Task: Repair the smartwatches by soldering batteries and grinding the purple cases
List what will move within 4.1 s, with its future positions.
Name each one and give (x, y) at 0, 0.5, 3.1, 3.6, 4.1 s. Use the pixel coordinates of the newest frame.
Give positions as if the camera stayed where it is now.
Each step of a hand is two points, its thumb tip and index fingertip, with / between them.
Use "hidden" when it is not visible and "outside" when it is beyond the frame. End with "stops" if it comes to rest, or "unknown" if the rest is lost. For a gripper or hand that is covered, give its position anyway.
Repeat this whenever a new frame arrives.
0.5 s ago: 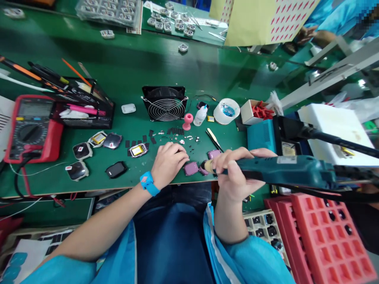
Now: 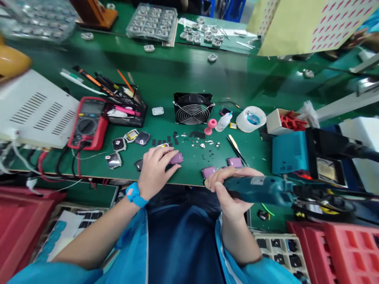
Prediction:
teal handheld rotary power tool: (255, 189) (248, 182) (246, 158) (285, 175) (255, 172)
black smartwatch case: (139, 165) (162, 174) (192, 173) (193, 174) (191, 176)
left hand: (175, 162)/(175, 153) (169, 174)/(169, 167) (193, 170)/(195, 172) (197, 165)/(199, 166) (192, 185)/(197, 179)
right hand: (214, 182)/(238, 174) (208, 178)/(229, 172) (204, 158)/(211, 145) (228, 165)/(255, 162) (211, 166)/(232, 163)

